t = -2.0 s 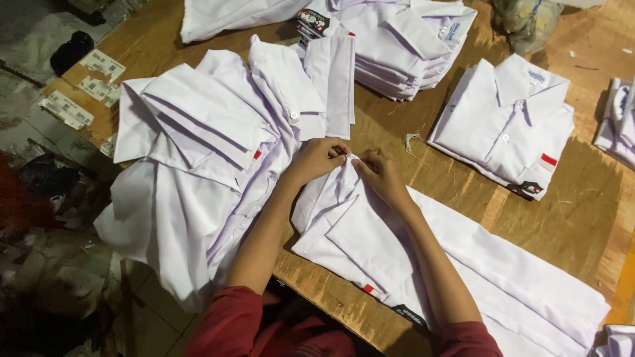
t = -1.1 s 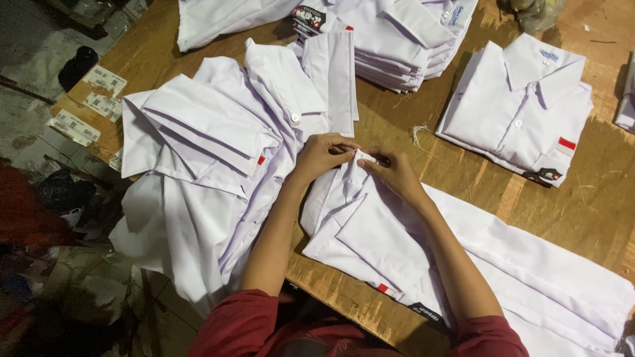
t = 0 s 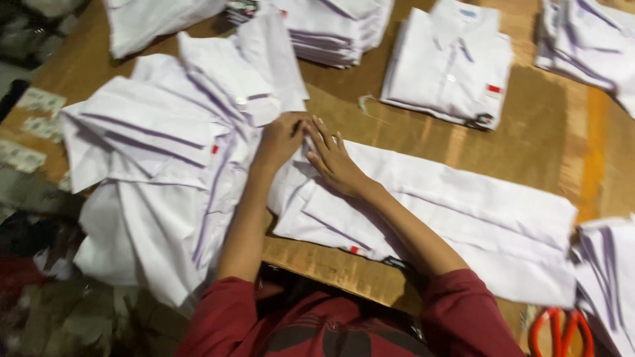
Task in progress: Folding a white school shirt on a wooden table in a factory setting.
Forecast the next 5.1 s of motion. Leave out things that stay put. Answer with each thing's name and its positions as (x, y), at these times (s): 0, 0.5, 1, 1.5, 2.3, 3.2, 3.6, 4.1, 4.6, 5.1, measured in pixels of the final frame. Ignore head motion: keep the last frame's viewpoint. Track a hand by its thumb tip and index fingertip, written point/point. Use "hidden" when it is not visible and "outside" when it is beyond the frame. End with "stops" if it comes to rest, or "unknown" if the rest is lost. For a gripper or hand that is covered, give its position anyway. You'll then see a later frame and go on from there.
white school shirt with flag patch and black badge: (417, 213) (418, 217) (411, 218) (399, 210) (399, 210) (373, 205) (369, 207) (379, 206) (399, 216) (379, 207)
left hand: (307, 122)/(310, 119) (377, 195)/(382, 167) (390, 198)/(397, 166) (479, 250)/(500, 234) (475, 254)/(492, 234) (454, 187)/(452, 182) (453, 197)/(449, 191) (483, 196)/(473, 197) (529, 206)/(521, 211) (476, 200)/(473, 187)
right hand: (306, 154)/(304, 123) (398, 190)/(401, 164) (471, 226)/(478, 201) (545, 241)/(567, 244) (548, 226)/(574, 238) (427, 276)/(468, 235) (449, 282)/(465, 258) (482, 277)/(484, 261) (520, 288)/(545, 292) (454, 279)/(456, 251)

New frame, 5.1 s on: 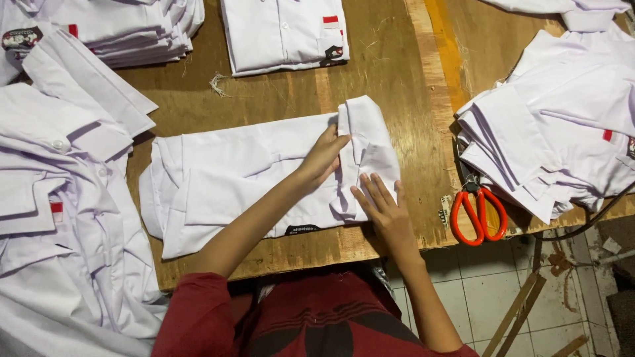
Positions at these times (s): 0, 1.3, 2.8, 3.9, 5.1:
left hand: (353, 133)/(352, 122) (371, 214)/(357, 214) (352, 216)/(340, 181) (285, 102)/(286, 92) (256, 100)/(262, 94)
right hand: (368, 213)/(352, 188) (360, 92)/(361, 107) (373, 175)/(369, 159) (364, 180)/(356, 171) (319, 145)/(317, 142)

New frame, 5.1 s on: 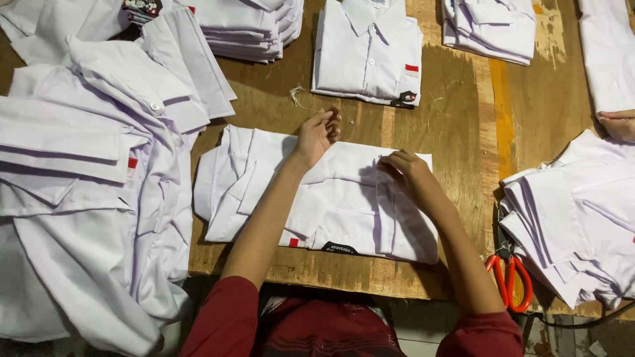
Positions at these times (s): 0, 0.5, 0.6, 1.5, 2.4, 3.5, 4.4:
left hand: (330, 113)/(336, 110) (332, 113)/(339, 111) (335, 114)/(339, 111) (395, 200)/(389, 150) stops
right hand: (379, 170)/(378, 166) (370, 136)/(367, 131) (393, 128)/(381, 113) (434, 141)/(429, 123) (459, 159)/(426, 147) (429, 160)/(450, 136) (434, 153)/(457, 136)

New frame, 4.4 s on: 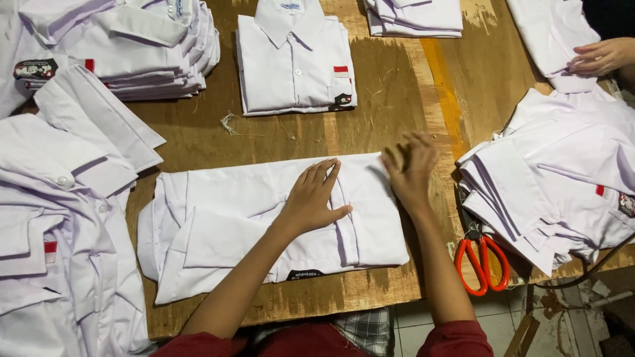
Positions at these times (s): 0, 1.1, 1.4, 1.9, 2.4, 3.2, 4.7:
white school shirt with flag patch and black badge: (278, 222) (277, 222) (274, 222) (269, 222) (273, 218) (289, 215) (258, 214)
left hand: (349, 210)/(337, 166) (349, 211)/(338, 166) (349, 203)/(347, 162) (359, 198)/(364, 177) (376, 163)/(381, 169) (316, 163)/(333, 159) (226, 215)/(219, 191)
right hand: (382, 154)/(400, 133) (373, 167)/(378, 168) (405, 172)/(414, 151) (383, 260)/(373, 250) (374, 247)/(392, 240) (360, 254)/(357, 236) (247, 277)/(228, 264)

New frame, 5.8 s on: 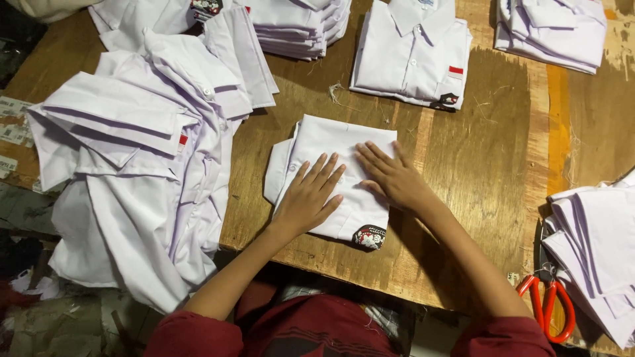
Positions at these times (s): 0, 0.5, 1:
left hand: (341, 196)/(346, 166) (341, 197)/(346, 166) (290, 198)/(274, 191)
right hand: (360, 183)/(354, 156) (341, 159)/(332, 134) (326, 131)/(342, 126)

